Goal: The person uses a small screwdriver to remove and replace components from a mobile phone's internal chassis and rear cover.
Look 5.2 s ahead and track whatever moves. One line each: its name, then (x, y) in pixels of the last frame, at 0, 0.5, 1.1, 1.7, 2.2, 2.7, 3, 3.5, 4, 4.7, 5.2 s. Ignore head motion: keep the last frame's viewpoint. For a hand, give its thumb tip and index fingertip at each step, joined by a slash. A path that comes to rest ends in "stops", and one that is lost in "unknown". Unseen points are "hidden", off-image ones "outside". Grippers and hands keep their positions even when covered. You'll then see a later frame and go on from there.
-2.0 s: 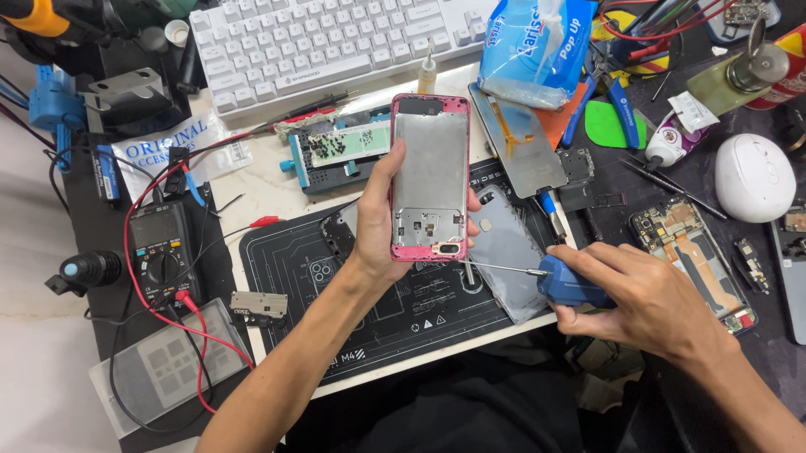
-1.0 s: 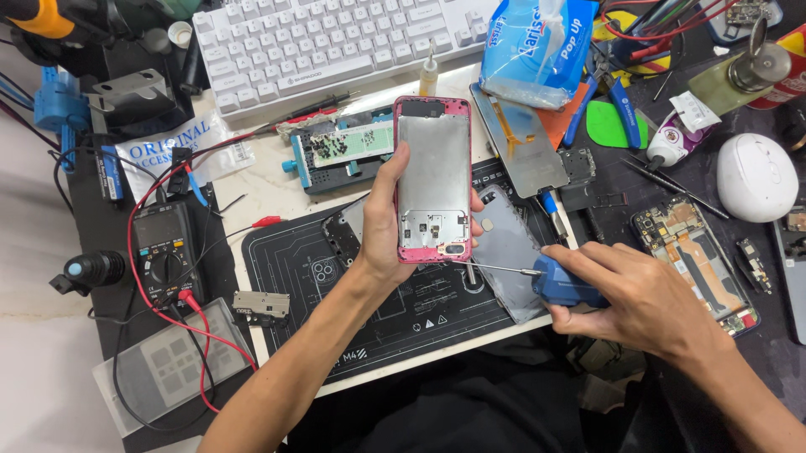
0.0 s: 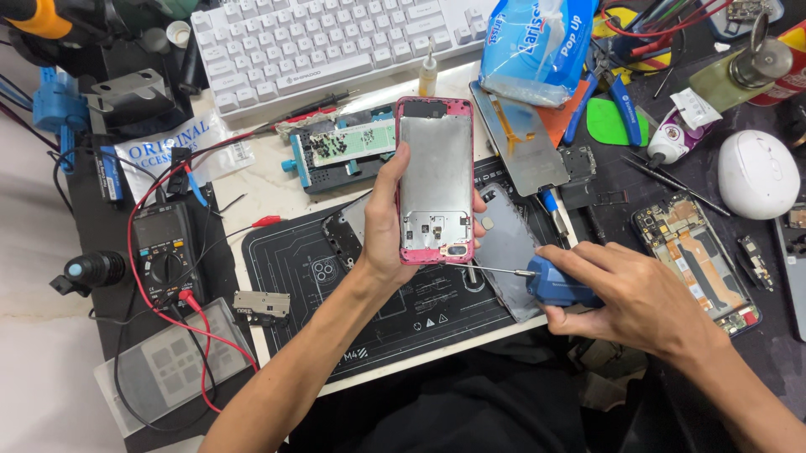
pink phone chassis: (436, 180) (433, 178) (426, 176) (428, 181) (432, 183) (459, 194) (461, 196) (461, 197) (452, 193) (426, 185) (430, 187)
blue electric screwdriver tool: (563, 283) (566, 281) (583, 276) (565, 278) (559, 281) (570, 274) (569, 272) (569, 277) (567, 281) (558, 294) (556, 291)
left hand: (398, 147)/(471, 168) (395, 147)/(468, 166) (379, 136)/(464, 152) (392, 147)/(463, 172) (393, 151)/(468, 176) (427, 166)/(482, 196) (437, 178)/(480, 184) (442, 178)/(480, 173) (429, 180)/(452, 142) (404, 179)/(448, 173) (403, 184)/(456, 189)
right hand: (548, 312)/(540, 250) (551, 311)/(547, 251) (564, 305)/(560, 240) (550, 308)/(550, 248) (539, 314)/(539, 251) (555, 300)/(553, 238) (556, 298)/(558, 236) (556, 300)/(557, 241) (549, 308)/(551, 243) (543, 323)/(547, 252) (536, 320)/(546, 250)

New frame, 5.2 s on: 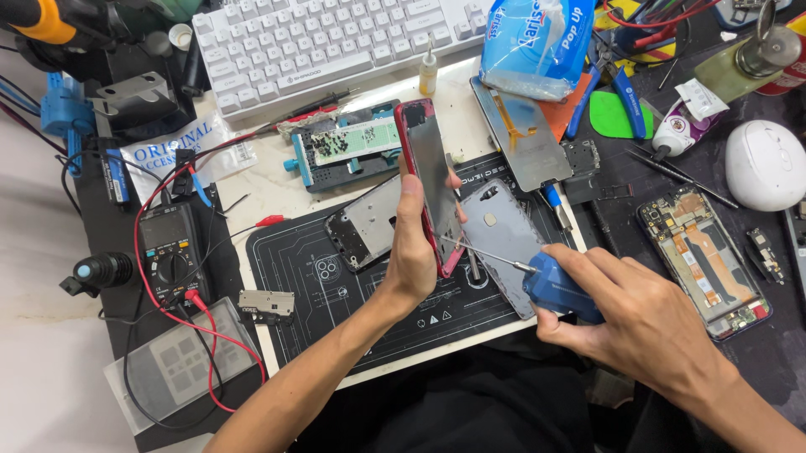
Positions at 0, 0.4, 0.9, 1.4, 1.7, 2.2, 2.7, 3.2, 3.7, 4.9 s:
pink phone chassis: (431, 185) (429, 184) (433, 188) (432, 186) (428, 183) (425, 182) (438, 186) (445, 190) (379, 187) (373, 182)
blue electric screwdriver tool: (560, 288) (559, 288) (559, 291) (558, 296) (561, 298) (563, 299) (564, 296) (560, 296) (529, 330) (528, 323)
left hand: (403, 182)/(458, 186) (403, 181)/(457, 187) (403, 182)/(459, 188) (398, 176)/(460, 189) (399, 176)/(455, 186) (406, 175)/(427, 141) (417, 174)/(432, 128) (415, 178)/(466, 196) (345, 203)/(410, 168) (332, 198)/(402, 164)
right hand: (541, 318)/(550, 247) (539, 315)/(548, 246) (544, 321)/(551, 252) (541, 325)/(550, 256) (542, 326)/(551, 257) (546, 327)/(555, 256) (550, 326)/(558, 257) (545, 325)/(552, 258) (508, 356)/(508, 299) (507, 350)/(510, 291)

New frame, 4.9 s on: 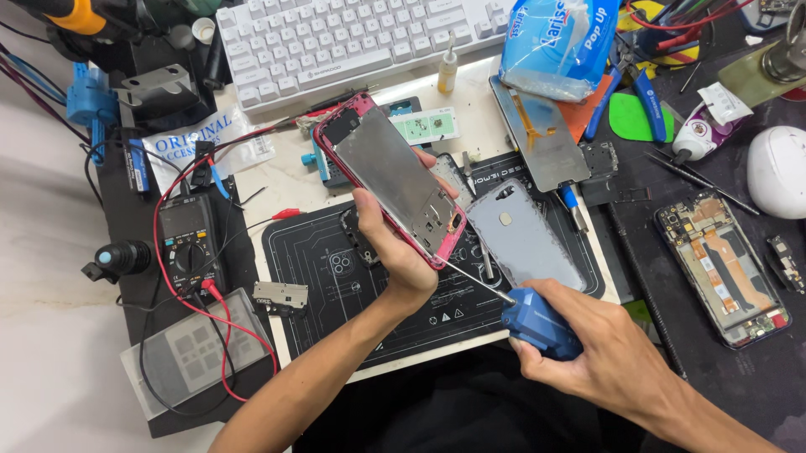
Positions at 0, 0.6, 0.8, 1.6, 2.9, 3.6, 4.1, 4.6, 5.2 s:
pink phone chassis: (392, 179) (385, 179) (384, 179) (411, 177) (405, 176) (397, 176) (447, 178) (443, 178) (460, 179)
blue electric screwdriver tool: (542, 325) (540, 330) (541, 330) (554, 315) (545, 316) (542, 319) (569, 296) (558, 307) (569, 297)
left hand: (351, 194)/(420, 162) (346, 195)/(415, 161) (344, 195)/(412, 161) (362, 172)/(438, 156) (356, 175)/(432, 159) (347, 180)/(425, 158) (399, 150)/(482, 158) (395, 150)/(480, 162) (431, 166)/(473, 154)
right hand: (519, 351)/(524, 292) (520, 355)/(520, 295) (522, 356)/(523, 295) (532, 342)/(537, 280) (525, 343)/(527, 285) (523, 346)/(526, 287) (551, 321)/(551, 265) (538, 331)/(539, 276) (551, 324)/(558, 263)

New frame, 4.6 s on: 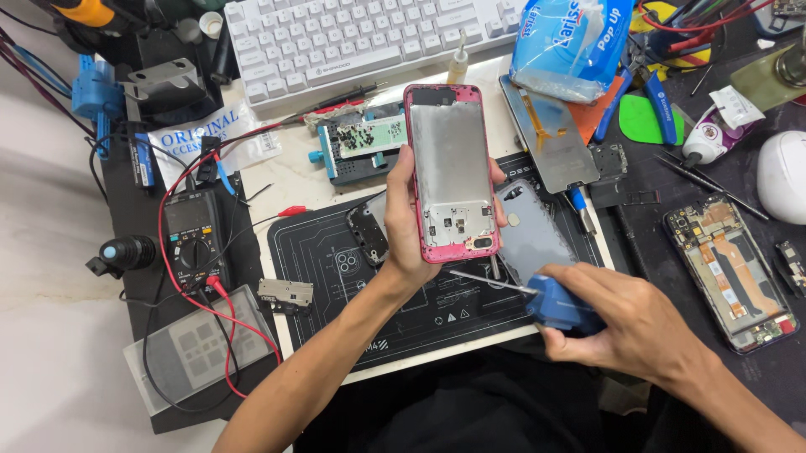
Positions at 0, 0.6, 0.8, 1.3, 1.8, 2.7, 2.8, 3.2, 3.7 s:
pink phone chassis: (451, 174) (468, 175) (466, 175) (454, 174) (411, 172) (395, 172) (399, 174) (456, 185) (570, 262)
blue electric screwdriver tool: (564, 306) (575, 296) (574, 300) (571, 301) (556, 317) (555, 323) (555, 324) (581, 294) (635, 294)
left hand: (403, 145)/(489, 157) (439, 161)/(481, 150) (439, 165)/(481, 152) (428, 169)/(465, 142) (377, 183)/(440, 160) (359, 189)/(419, 150) (365, 190)/(426, 153) (419, 184)/(491, 178) (547, 237)/(557, 217)
right hand: (543, 329)/(545, 274) (556, 322)/(565, 261) (555, 326)/(562, 266) (552, 329)/(561, 265) (534, 345)/(544, 281) (533, 351)/(540, 286) (531, 350)/(540, 285) (561, 316)/(554, 264) (643, 266)/(570, 251)

